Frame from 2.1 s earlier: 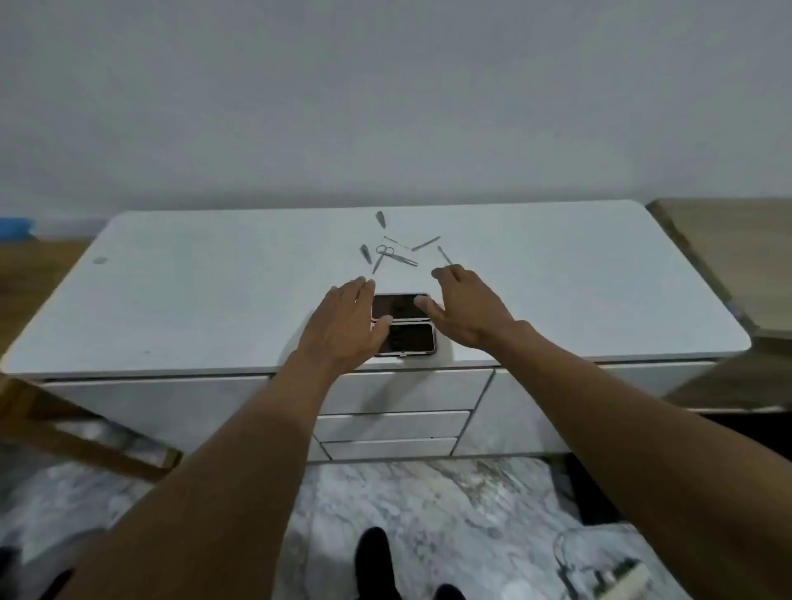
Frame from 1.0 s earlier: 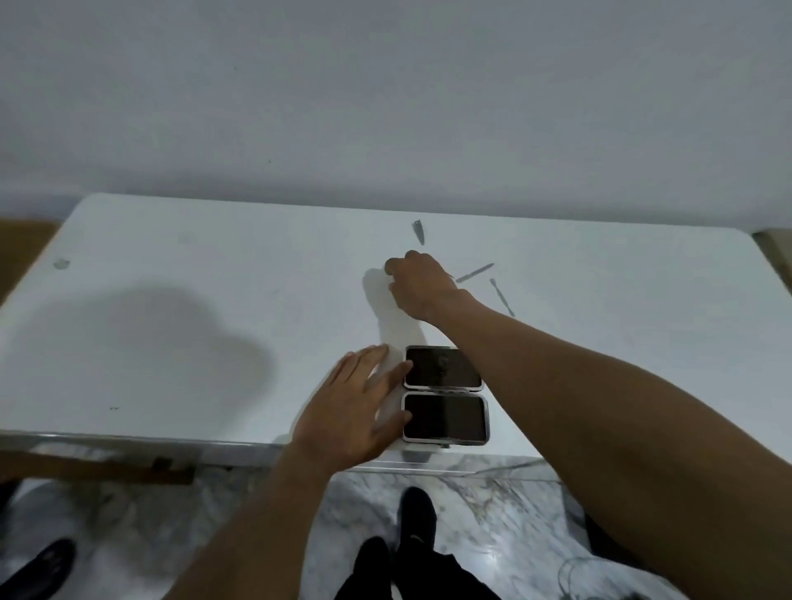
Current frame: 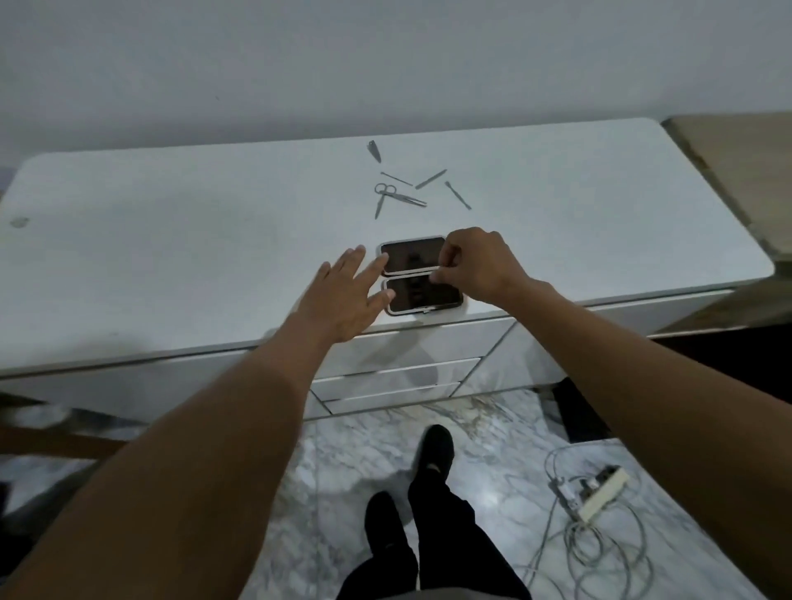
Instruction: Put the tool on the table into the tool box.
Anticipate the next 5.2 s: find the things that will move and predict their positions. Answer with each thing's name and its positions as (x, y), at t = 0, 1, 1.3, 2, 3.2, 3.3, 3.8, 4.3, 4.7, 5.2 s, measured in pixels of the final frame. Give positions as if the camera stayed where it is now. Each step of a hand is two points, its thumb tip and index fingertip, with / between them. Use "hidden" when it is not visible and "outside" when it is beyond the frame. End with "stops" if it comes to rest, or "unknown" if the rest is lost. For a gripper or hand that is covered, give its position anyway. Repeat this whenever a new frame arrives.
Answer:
silver nail clipper: (437, 273) (433, 298) (417, 300) stops
silver nail clipper: (374, 151) (374, 151) (374, 151) (374, 151) hidden hidden (402, 164) (449, 270) (431, 280) (418, 283)
right hand: (433, 277)/(443, 268) (446, 292)/(435, 289) (436, 297)/(427, 291) (456, 257)/(441, 258) (378, 150)/(378, 153) (383, 151)/(383, 158) (387, 177)/(394, 172) (450, 274)/(445, 266) (444, 280)/(436, 275) (437, 281)/(426, 278)

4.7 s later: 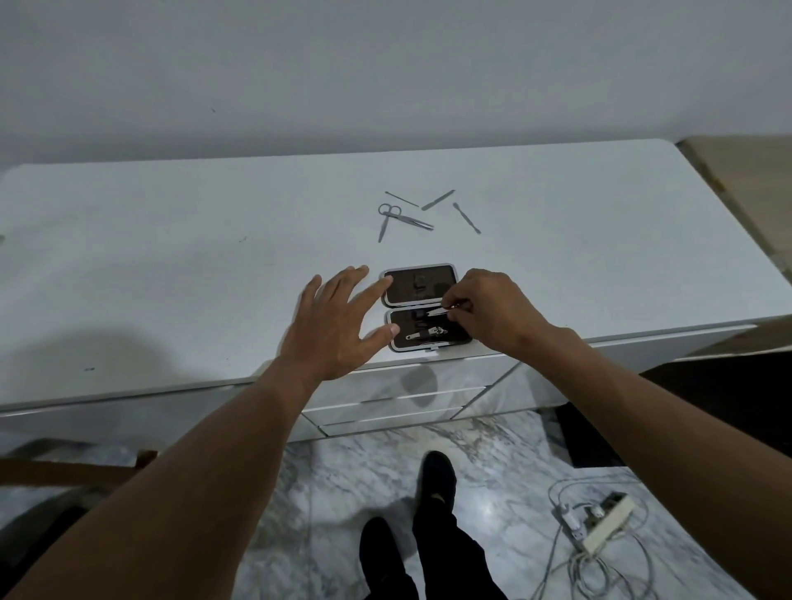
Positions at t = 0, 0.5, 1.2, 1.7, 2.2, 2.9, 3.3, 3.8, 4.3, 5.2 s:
silver nail clipper: (438, 312) (424, 315) stops
small metal scissors: (387, 219) (387, 219) (387, 219) (387, 219) (387, 219) (388, 221) (386, 224) (396, 232) (453, 263) (461, 315)
right hand: (453, 312)/(444, 307) (444, 314)/(433, 310) (442, 297)/(435, 293) (437, 219)/(432, 221) (418, 221)/(421, 225) (409, 207)/(386, 203) (400, 221)/(399, 213) (413, 237)/(422, 235) (469, 264)/(469, 271) (478, 303)/(484, 310)

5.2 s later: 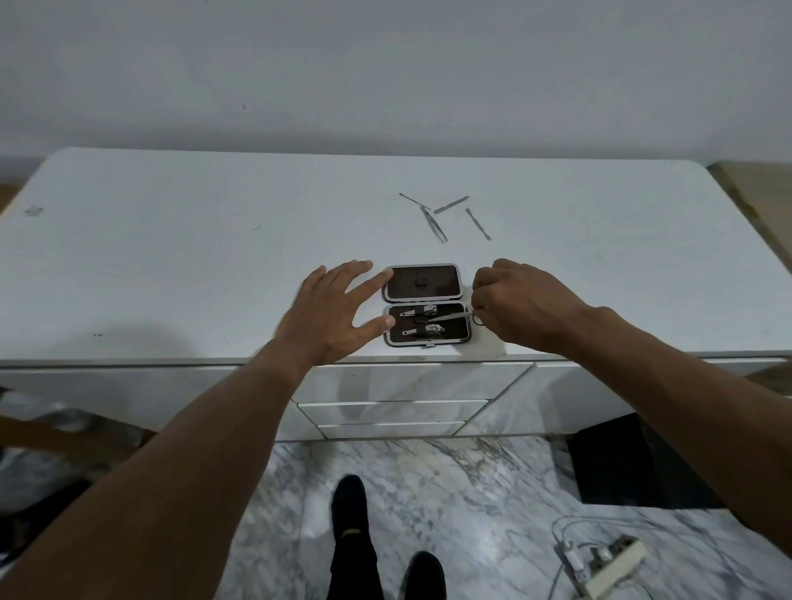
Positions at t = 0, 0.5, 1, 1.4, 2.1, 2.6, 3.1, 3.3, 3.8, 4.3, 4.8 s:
small metal scissors: (460, 315) (442, 319) (432, 320) stops
metal tweezers: (434, 224) (434, 224) (434, 224) (434, 224) (426, 208) (423, 213) (445, 274) (453, 285) (445, 280) (422, 283) (418, 283)
right hand: (478, 304)/(485, 313) (457, 308)/(459, 315) (450, 313)/(452, 319) (449, 300)/(454, 305) (438, 220)/(442, 219) (431, 218)/(430, 208) (471, 275)/(460, 273) (482, 283)/(470, 283) (469, 274)/(453, 277) (446, 276)/(432, 279) (442, 278)/(426, 277)

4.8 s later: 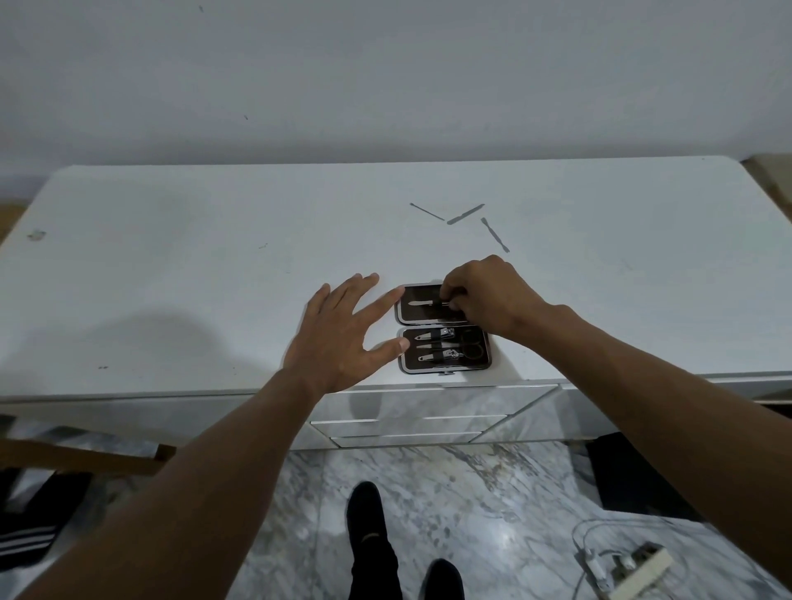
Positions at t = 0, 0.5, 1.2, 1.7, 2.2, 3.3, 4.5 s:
flat metal nail file: (465, 214) (465, 214) (465, 214) (455, 218) (453, 220) (456, 225) (461, 273)
right hand: (458, 298)/(442, 296) (463, 274)/(457, 278) (472, 209)/(463, 212) (455, 214)/(458, 212) (451, 209)/(455, 209) (445, 220)/(446, 211) (471, 265)/(464, 272)

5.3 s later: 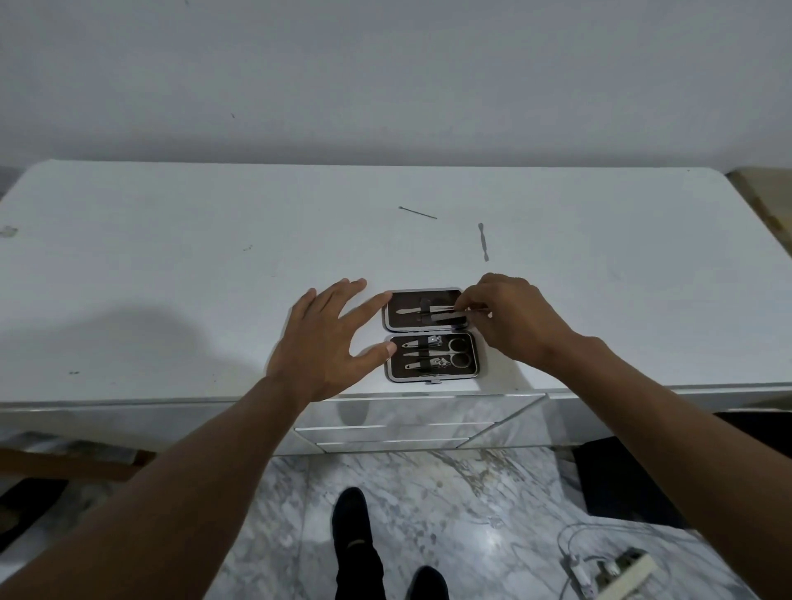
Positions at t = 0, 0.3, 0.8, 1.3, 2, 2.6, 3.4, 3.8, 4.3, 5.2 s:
flat metal nail file: (454, 314) (452, 315) (450, 316) (432, 318) (418, 320) stops
thin metal ear pick: (418, 213) (418, 213) (418, 213) (418, 213) (418, 213) (418, 213) (418, 213) (418, 213) (427, 233) (446, 279)
right hand: (475, 308)/(456, 307) (478, 312)/(458, 312) (476, 315)/(458, 314) (467, 309)/(443, 314) (446, 310)/(430, 316) (460, 299)/(447, 300) (464, 224)/(461, 224) (426, 207)/(424, 208) (412, 202)/(414, 190) (462, 267)/(464, 265)

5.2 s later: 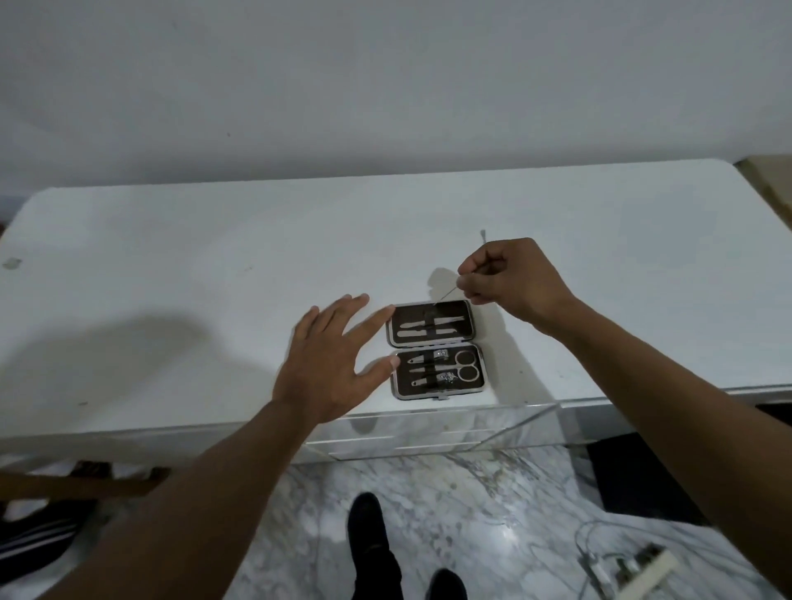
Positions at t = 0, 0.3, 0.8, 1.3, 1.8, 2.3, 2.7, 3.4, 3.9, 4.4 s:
thin metal ear pick: (449, 293) (454, 312) (452, 312) (449, 315) (430, 315) stops
metal cuticle pusher: (484, 236) (484, 236) (484, 236) (484, 236) (484, 236) (484, 236) (484, 236) (483, 247) (467, 249) (495, 248)
right hand: (464, 281)/(467, 278) (476, 306)/(472, 308) (483, 303)/(470, 310) (471, 305)/(463, 311) (453, 307)/(442, 311) (450, 292)/(443, 294) (501, 254)/(491, 261) (494, 243)/(495, 240) (472, 263)/(488, 253) (500, 268)/(498, 251)

